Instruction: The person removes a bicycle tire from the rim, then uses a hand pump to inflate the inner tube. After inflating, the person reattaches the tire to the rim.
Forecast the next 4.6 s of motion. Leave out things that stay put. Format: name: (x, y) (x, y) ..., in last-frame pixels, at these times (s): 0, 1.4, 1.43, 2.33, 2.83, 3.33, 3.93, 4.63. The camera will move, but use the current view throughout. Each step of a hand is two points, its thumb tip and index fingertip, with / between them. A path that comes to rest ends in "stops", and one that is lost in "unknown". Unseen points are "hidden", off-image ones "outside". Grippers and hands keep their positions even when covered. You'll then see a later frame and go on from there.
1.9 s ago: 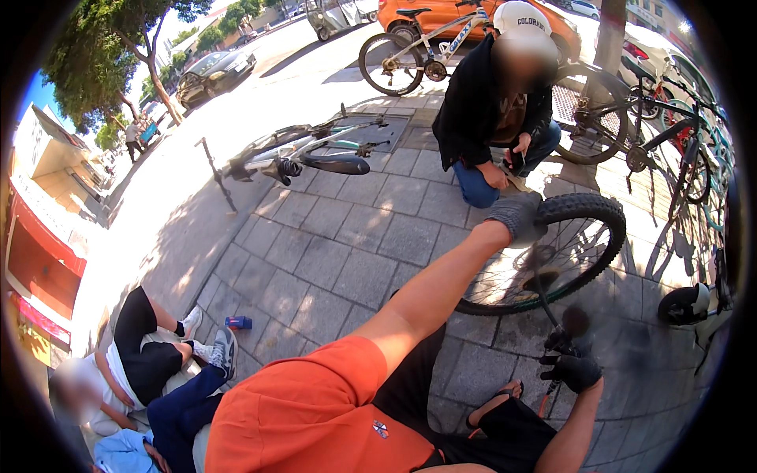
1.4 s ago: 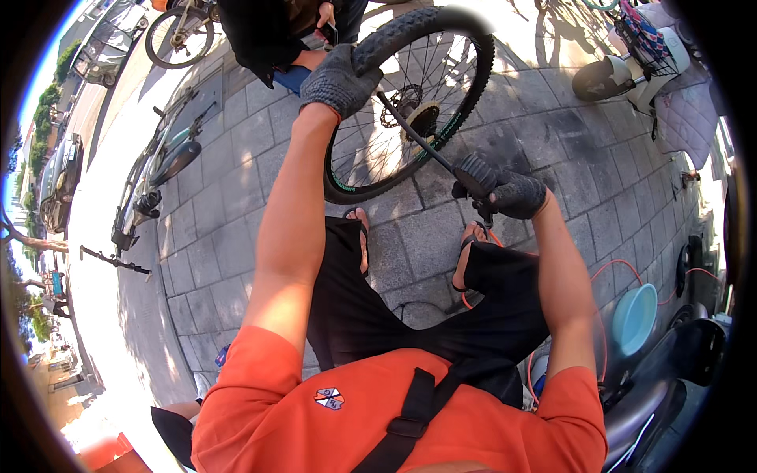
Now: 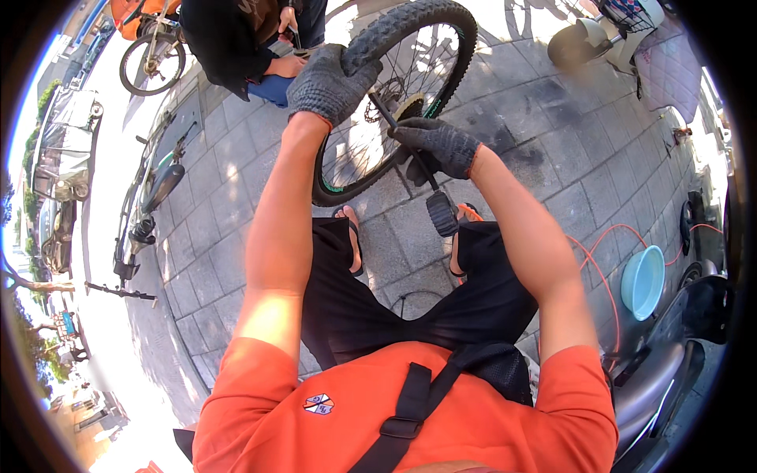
bicycle wheel with knobby black tire: (396, 104) (388, 100) (384, 101) (394, 115) (399, 103) (420, 112) (386, 119) (389, 115)
tire inflator with gauge and hose: (441, 213) (521, 203) (536, 222) (547, 311) stops
left hand: (379, 69)/(350, 62) (338, 60)/(319, 54) (337, 60)/(321, 57) (358, 94)/(333, 73) (372, 120)/(349, 91) (375, 89)/(342, 55) (363, 78)/(340, 59) (385, 73)/(365, 56)
right hand: (399, 132)/(394, 137) (568, 140)/(571, 139) (581, 160)/(584, 158) (563, 133)/(562, 131) (469, 17)/(449, 18) (318, 184)/(340, 143) (425, 302)/(401, 308) (436, 298)/(423, 293)

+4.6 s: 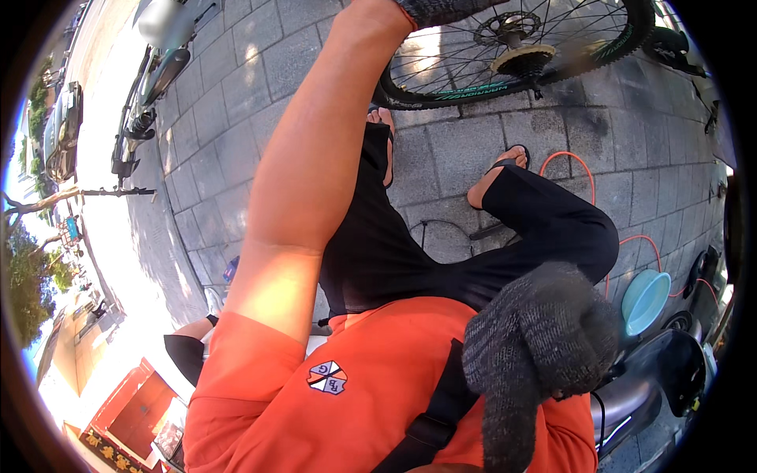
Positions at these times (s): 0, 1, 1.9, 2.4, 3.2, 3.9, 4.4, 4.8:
bicycle wheel with knobby black tire: (511, 38) (508, 26) (515, 29) (508, 53) (498, 26) (528, 46) (528, 43) (509, 34)
right hand: (523, 327)/(517, 324) (434, 95)/(430, 83) (429, 91)/(427, 82) (565, 122)/(562, 107) (517, 202)/(521, 200) (540, 179)/(542, 180) (505, 78)/(495, 64) (402, 87)/(399, 91)

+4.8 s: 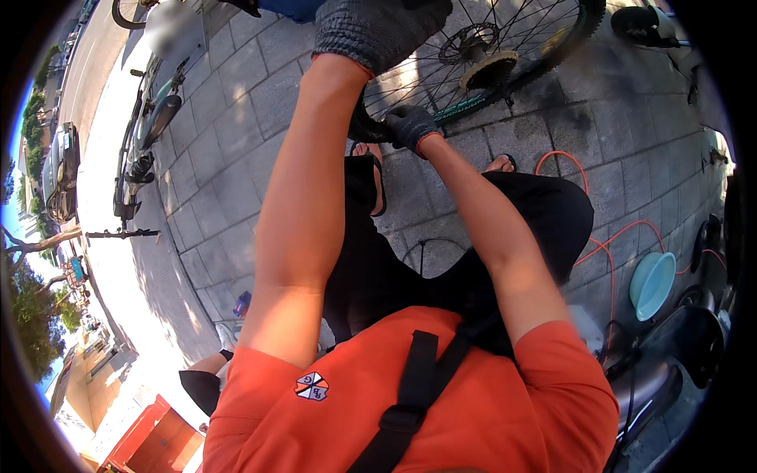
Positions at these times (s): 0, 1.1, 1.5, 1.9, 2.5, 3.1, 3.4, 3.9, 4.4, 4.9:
bicycle wheel with knobby black tire: (475, 53) (448, 59) (444, 60) (440, 60) (440, 60) (444, 57) (452, 43) (450, 38) (443, 33) (443, 36)
left hand: (443, 2)/outside (411, 4)/outside (397, 3)/outside (391, 4)/outside (390, 6)/outside (397, 10)/outside (400, 4)/outside (397, 7)/outside outside outside
right hand: (387, 118)/(385, 121) (398, 110)/(395, 114) (390, 117)/(387, 119) (387, 118)/(384, 121) (385, 118)/(385, 119) (377, 113)/(378, 117) (377, 116)/(378, 122) (372, 120)/(381, 127) (375, 121)/(382, 129) (387, 136)/(393, 136)

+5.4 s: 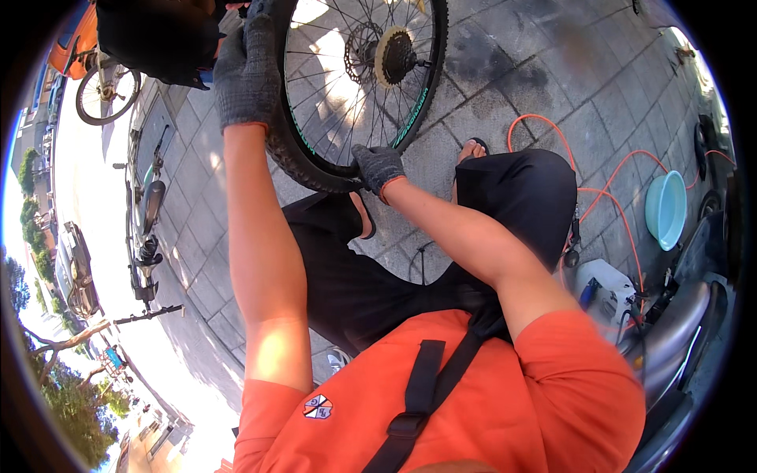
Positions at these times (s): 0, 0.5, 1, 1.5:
left hand: (262, 24)/(251, 27) (269, 29)/(254, 24) (274, 21)/(262, 28) (295, 25)/(279, 31)

